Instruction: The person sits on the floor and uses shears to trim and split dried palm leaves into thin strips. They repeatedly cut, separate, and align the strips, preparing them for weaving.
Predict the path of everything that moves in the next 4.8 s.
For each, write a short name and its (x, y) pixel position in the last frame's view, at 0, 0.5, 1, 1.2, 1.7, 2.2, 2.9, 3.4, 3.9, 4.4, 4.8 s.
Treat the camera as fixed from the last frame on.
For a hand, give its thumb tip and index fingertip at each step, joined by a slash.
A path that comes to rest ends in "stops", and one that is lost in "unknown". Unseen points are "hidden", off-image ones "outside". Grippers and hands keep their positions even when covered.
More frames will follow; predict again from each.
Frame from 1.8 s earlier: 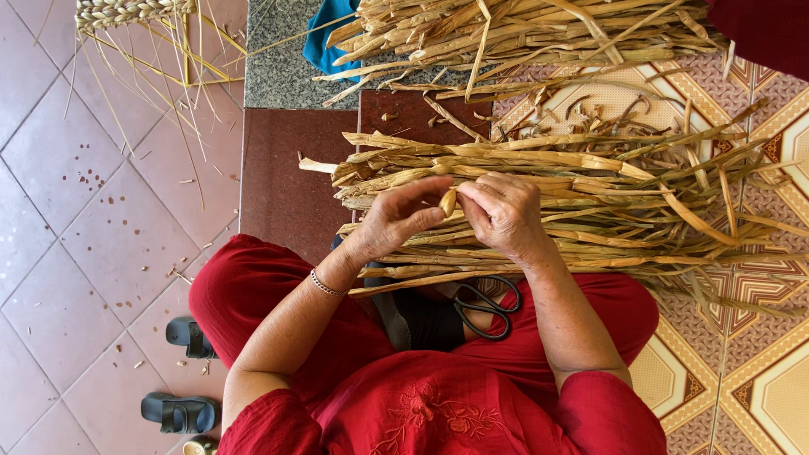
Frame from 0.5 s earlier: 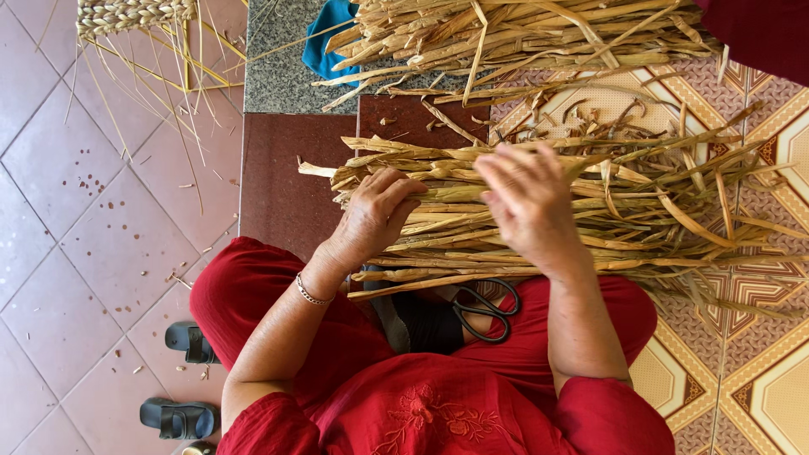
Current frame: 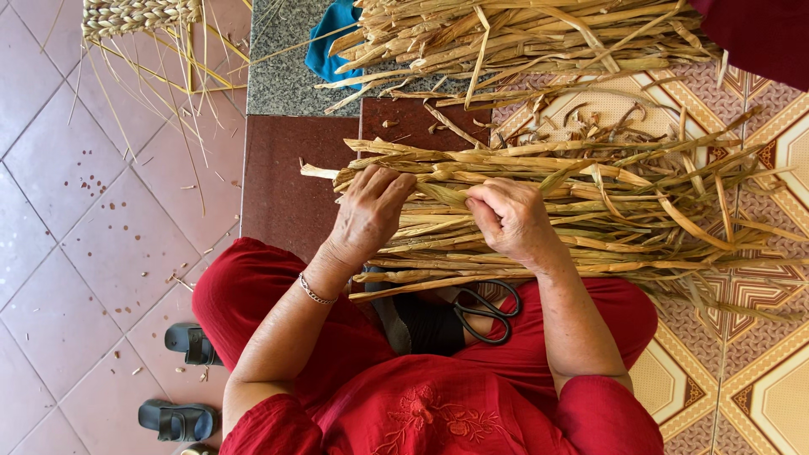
greenish dried leaf strip: (506, 198) (507, 196) (508, 194) (507, 192) (507, 197) (529, 193) (532, 192) (529, 186) (543, 170) (523, 170) hidden
left hand: (407, 187)/(409, 178) (414, 189)/(405, 171) (428, 210)/(432, 219) (423, 191)/(430, 197) (435, 215)/(435, 211) (436, 211)/(434, 207) (436, 206)/(433, 201) (400, 189)/(405, 178) (351, 163)/(351, 164) (377, 176)/(374, 168) (390, 191)/(388, 192)
right hand: (471, 199)/(470, 197) (457, 204)/(456, 186) (467, 192)/(463, 192) (464, 195)/(463, 189) (466, 195)/(461, 194) (456, 204)/(458, 204) (455, 208)/(457, 201) (509, 194)/(518, 181) (579, 180)/(601, 179) (544, 187)/(551, 187) (468, 216)/(472, 207)

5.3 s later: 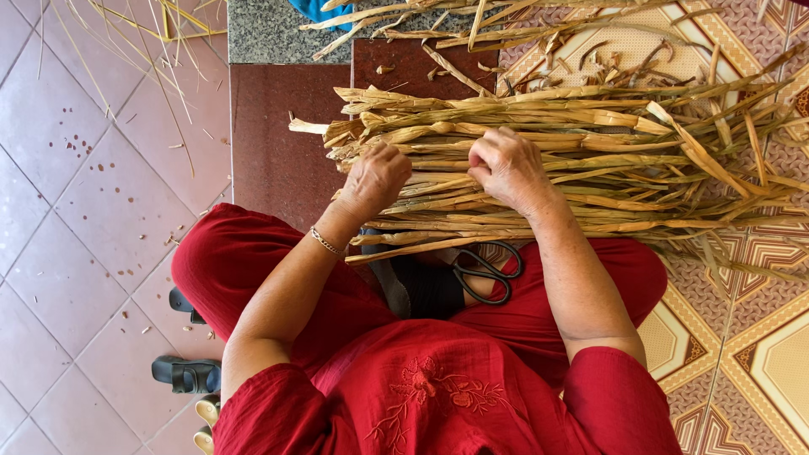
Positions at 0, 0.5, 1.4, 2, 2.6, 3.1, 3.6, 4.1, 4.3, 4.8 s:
golden dried leaf strip: hidden (521, 178) (516, 163) (509, 178) (508, 183) (500, 180) (491, 181) (490, 178) (515, 151) (519, 138)
left hand: (406, 169)/(407, 168) (411, 182)/(422, 153) (389, 156)/(389, 162) (401, 152)/(400, 148) (416, 163)/(412, 157) (431, 170)/(434, 188) (444, 188)/(450, 169) (434, 174)/(433, 173) (364, 140)/(360, 118) (402, 158)/(406, 143)
right hand: (471, 168)/(478, 166) (467, 186)/(472, 176) (473, 159)/(471, 159) (462, 172)/(459, 169) (459, 173)/(453, 168) (469, 166)/(460, 167) (456, 172)/(453, 170) (449, 175)/(452, 167) (508, 155)/(516, 152) (554, 133)/(561, 131)

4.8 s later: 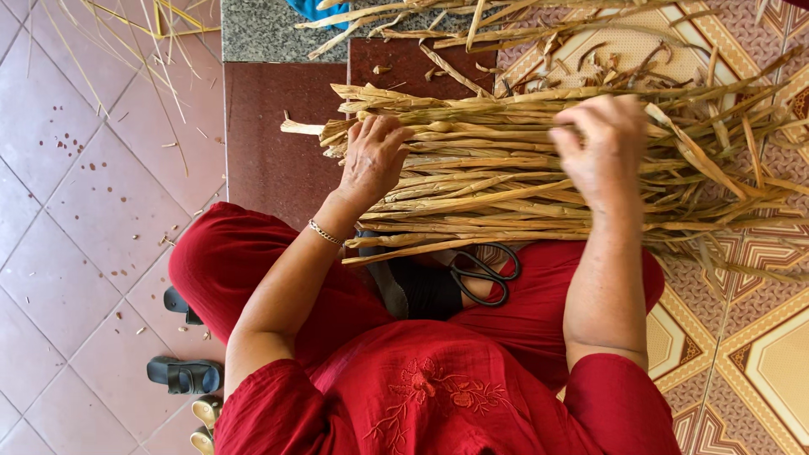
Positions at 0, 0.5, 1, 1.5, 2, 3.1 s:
light brown dried leaf strip: hidden (507, 171) (510, 155) (503, 159) (501, 144) (494, 173)
left hand: (402, 151)/(405, 137) (415, 185)/(409, 169) (397, 151)/(394, 143) (414, 177)/(422, 159) (410, 158)/(416, 146) (402, 145)/(402, 129)
right hand: (553, 126)/(560, 125) (483, 183)/(485, 164) (491, 176)/(487, 145) (489, 179)/(488, 151) (475, 155)/(469, 142) (472, 169)/(466, 164)

